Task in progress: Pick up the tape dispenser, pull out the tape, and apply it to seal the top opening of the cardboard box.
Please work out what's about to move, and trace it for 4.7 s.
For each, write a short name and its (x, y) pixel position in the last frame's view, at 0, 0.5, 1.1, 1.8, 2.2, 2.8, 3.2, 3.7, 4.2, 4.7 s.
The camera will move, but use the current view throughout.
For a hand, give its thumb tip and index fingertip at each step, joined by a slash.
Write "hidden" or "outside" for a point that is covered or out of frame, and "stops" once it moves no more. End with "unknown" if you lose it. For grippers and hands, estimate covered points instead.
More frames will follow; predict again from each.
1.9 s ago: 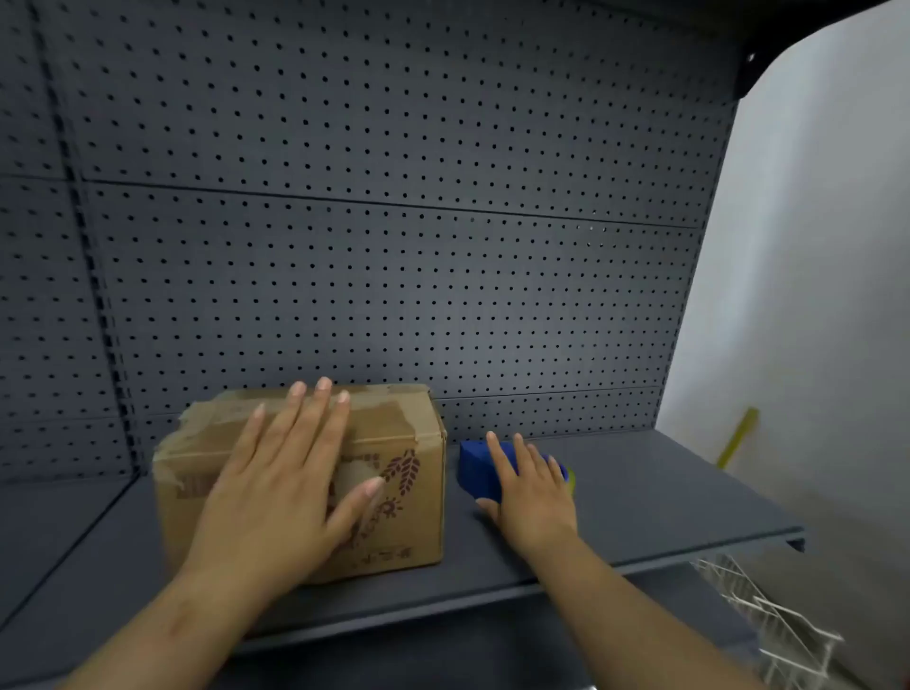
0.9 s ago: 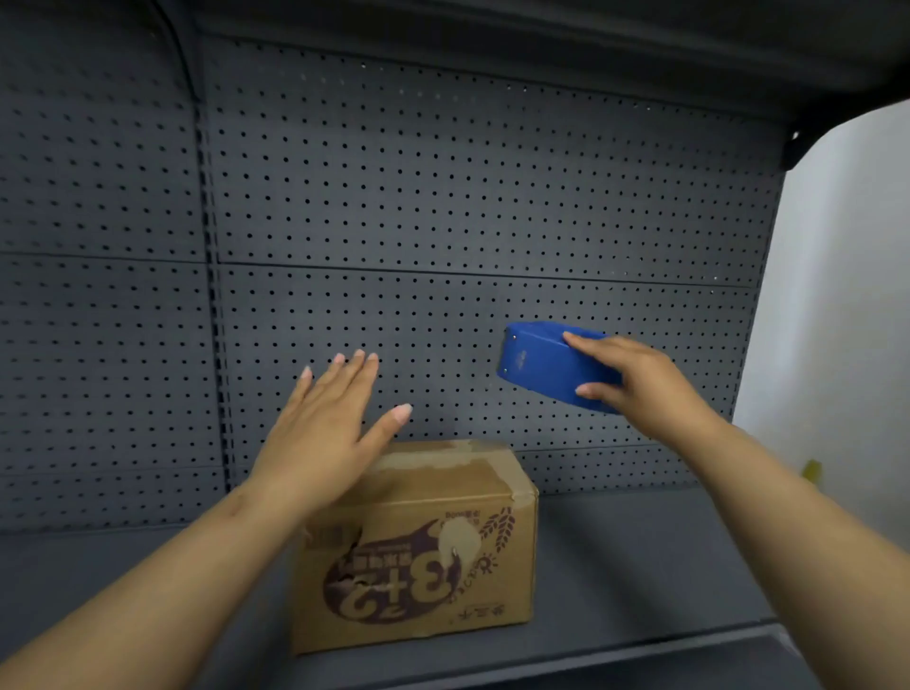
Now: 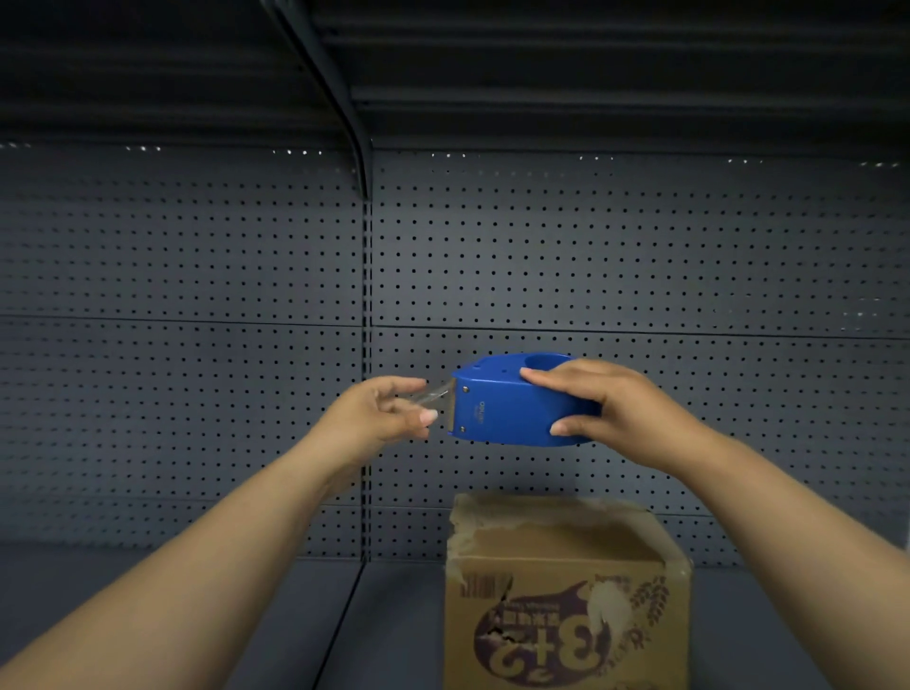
blue tape dispenser: (526, 400) (533, 416) (568, 443) (664, 466) (679, 472) (668, 487) (671, 496) (668, 490) (674, 498) (746, 512)
left hand: (437, 416)/(430, 383) (402, 384)/(436, 414) (453, 421)/(460, 431) (465, 459)/(460, 473) (452, 492)/(434, 509) (443, 526)/(446, 531) (441, 519)/(425, 476) (529, 503)/(507, 471) (549, 514)/(538, 490) (548, 508)/(537, 493)
right hand: (552, 426)/(519, 369) (557, 440)/(524, 383) (584, 492)/(548, 402) (690, 494)/(653, 421) (704, 489)/(656, 428) (695, 501)/(644, 444) (697, 510)/(649, 450) (692, 509)/(639, 443) (707, 510)/(650, 454) (776, 534)/(713, 468)

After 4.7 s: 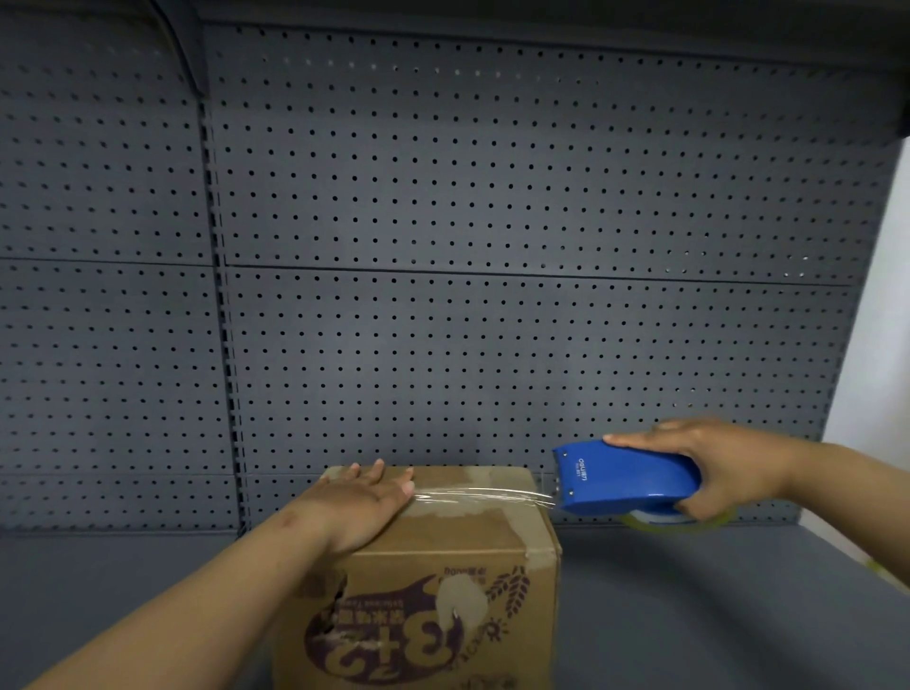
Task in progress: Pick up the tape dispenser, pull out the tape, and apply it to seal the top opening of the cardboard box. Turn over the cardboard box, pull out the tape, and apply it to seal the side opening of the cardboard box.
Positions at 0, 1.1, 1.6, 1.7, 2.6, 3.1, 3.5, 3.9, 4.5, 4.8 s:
brown cardboard box: (418, 590) (418, 590) (418, 590) (418, 590) (388, 573) (318, 576) stops
blue tape dispenser: (630, 479) (632, 511) (643, 525) (645, 487) (468, 397) (362, 402) (336, 408) (313, 418) (302, 439) (362, 453)
left hand: (413, 481)/(413, 460) (481, 495)/(486, 468) (488, 505)/(485, 473) (486, 502)/(485, 468) (364, 580)/(415, 516) (238, 383)/(289, 397) (218, 378)/(270, 395) (206, 384)/(245, 404) (233, 422)/(245, 427) (231, 430)/(232, 440)
right hand: (659, 503)/(599, 432) (638, 513)/(567, 469) (673, 533)/(595, 480) (648, 495)/(598, 437) (497, 428)/(460, 344) (409, 447)/(350, 351) (389, 457)/(317, 357) (366, 464)/(287, 366) (358, 488)/(271, 386) (419, 497)/(339, 403)

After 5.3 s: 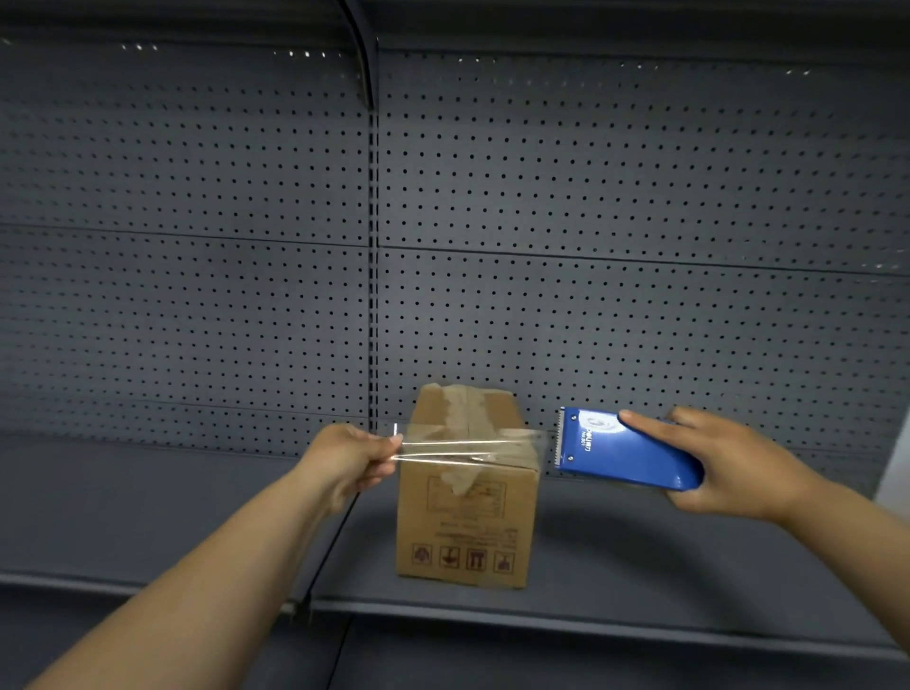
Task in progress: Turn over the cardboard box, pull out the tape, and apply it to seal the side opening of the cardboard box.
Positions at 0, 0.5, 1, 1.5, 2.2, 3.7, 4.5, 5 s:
blue tape dispenser: (628, 450) (621, 458) (615, 464) (611, 465) (610, 462) (622, 477) (638, 478) (596, 474)
left hand: (403, 438)/(401, 450) (406, 453)/(404, 461) (410, 458)/(393, 480) (402, 457)/(411, 487) (476, 413)/(483, 387) (452, 443)/(453, 427) stops
right hand: (669, 491)/(622, 412) (656, 497)/(613, 415) (644, 503)/(608, 425) (635, 503)/(602, 424) (631, 494)/(603, 418) (645, 516)/(612, 431) (652, 498)/(600, 439) (593, 479)/(555, 447)

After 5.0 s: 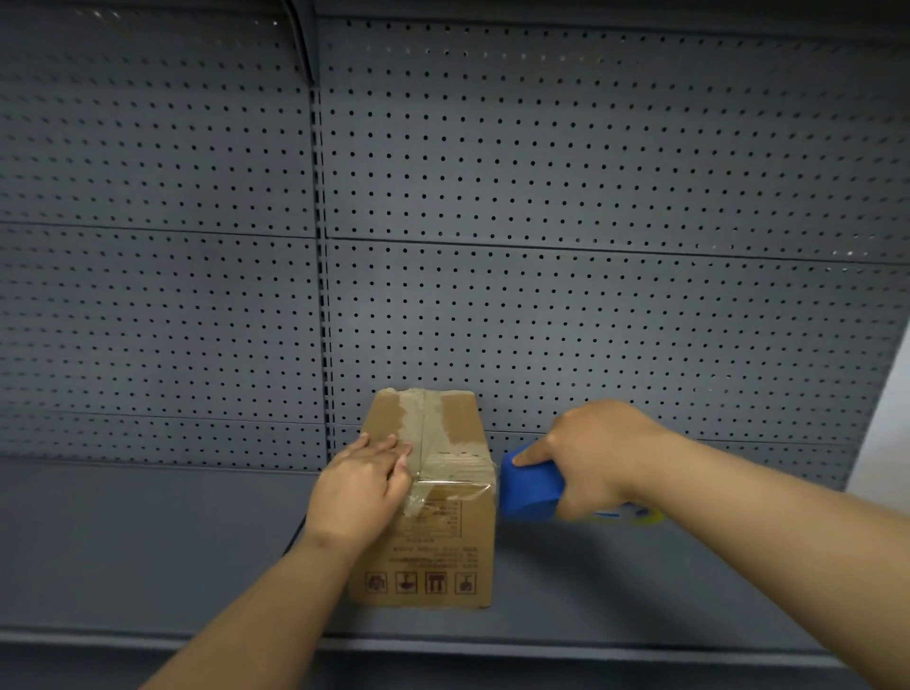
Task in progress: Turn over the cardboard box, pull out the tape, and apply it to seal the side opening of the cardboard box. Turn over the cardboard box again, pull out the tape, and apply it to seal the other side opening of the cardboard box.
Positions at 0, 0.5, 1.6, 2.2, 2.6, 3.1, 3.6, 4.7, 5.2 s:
brown cardboard box: (425, 499) (425, 499) (401, 506) (415, 511) (384, 506) (386, 483) (388, 512) stops
blue tape dispenser: (557, 487) (565, 427) (594, 419) (545, 398) (507, 377) (483, 370) (471, 376) (565, 462) (487, 408)
left hand: (403, 455)/(409, 435) (404, 440)/(404, 396) (491, 506)/(458, 510) (344, 495)/(385, 438) (335, 427)/(308, 417) (359, 404)/(353, 394) (386, 327)/(435, 355) (393, 357)/(498, 410) (392, 388)/(414, 393)
right hand: (553, 492)/(514, 457) (568, 444)/(546, 378) (600, 442)/(584, 366) (553, 422)/(544, 346) (514, 405)/(505, 331) (509, 415)/(472, 339) (508, 417)/(458, 341) (615, 529)/(544, 408) (541, 473)/(465, 363)

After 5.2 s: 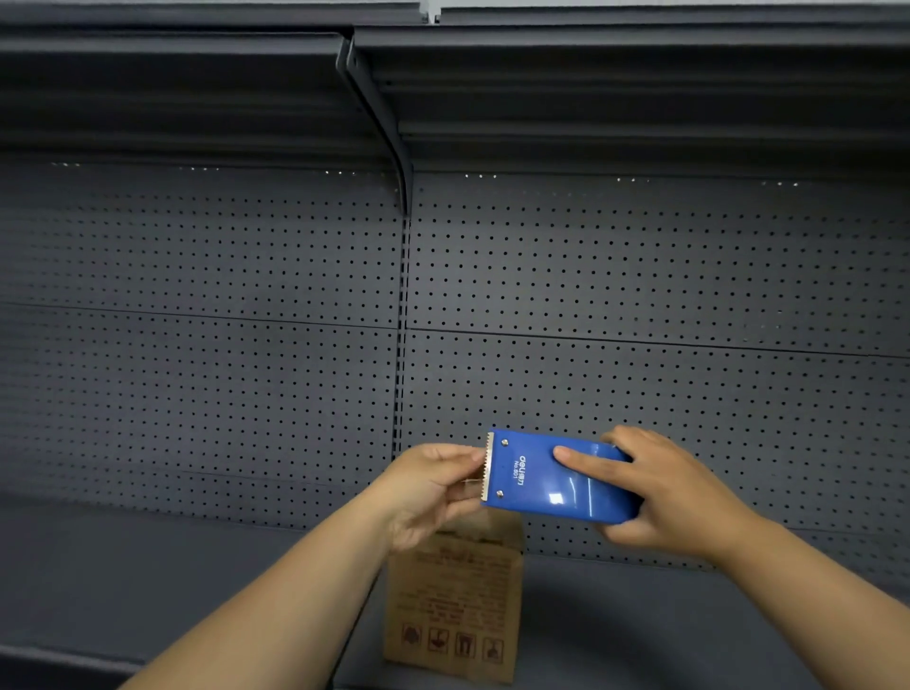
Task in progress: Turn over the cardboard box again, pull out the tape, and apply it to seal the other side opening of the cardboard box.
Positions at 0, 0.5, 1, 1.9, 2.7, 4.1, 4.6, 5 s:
blue tape dispenser: (563, 477) (499, 459) (559, 495) (576, 532) (573, 539) (599, 553) (609, 558) (597, 555)
left hand: (485, 457)/(502, 462) (439, 440)/(447, 454) (391, 463)/(399, 475) (400, 515)/(391, 526) (405, 521)/(387, 535) (477, 531)/(482, 525) (480, 536)/(493, 509) (479, 537)/(496, 506)
right hand: (608, 536)/(548, 439) (544, 513)/(492, 436) (608, 561)/(553, 475) (617, 569)/(560, 499) (607, 575)/(561, 509) (633, 597)/(595, 523) (648, 605)/(600, 528) (617, 575)/(559, 518)

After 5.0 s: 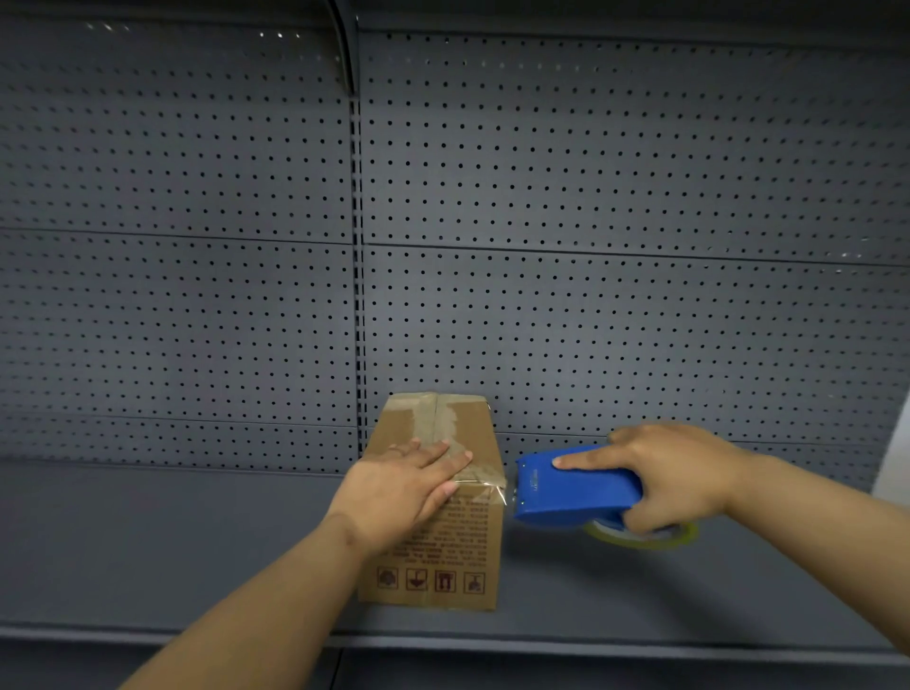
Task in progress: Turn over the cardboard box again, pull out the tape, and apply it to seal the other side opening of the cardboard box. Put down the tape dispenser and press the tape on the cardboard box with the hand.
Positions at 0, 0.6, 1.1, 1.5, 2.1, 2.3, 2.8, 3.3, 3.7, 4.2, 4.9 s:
brown cardboard box: (432, 502) (432, 502) (432, 502) (432, 502) (432, 502) (433, 501) (439, 507) (432, 508) (447, 512) (415, 489) (435, 488)
blue tape dispenser: (590, 491) (589, 499) (608, 480) (568, 503) (609, 506) stops
left hand: (455, 478)/(473, 440) (464, 482)/(484, 443) (459, 483)/(478, 447) (456, 478)/(475, 442) (455, 482)/(476, 446) (460, 484)/(473, 450) (476, 471)/(464, 463) (498, 464)/(476, 444) (399, 484)/(421, 471) (349, 437)/(369, 424) (362, 425)/(367, 405)
right hand: (608, 508)/(545, 451) (590, 504)/(532, 455) (598, 510)/(583, 433) (556, 576)/(544, 473) (601, 526)/(586, 486) (598, 513)/(578, 470) (624, 482)/(588, 424) (579, 452)/(573, 402) (519, 421)/(525, 381) (481, 422)/(479, 409) (509, 427)/(510, 416)

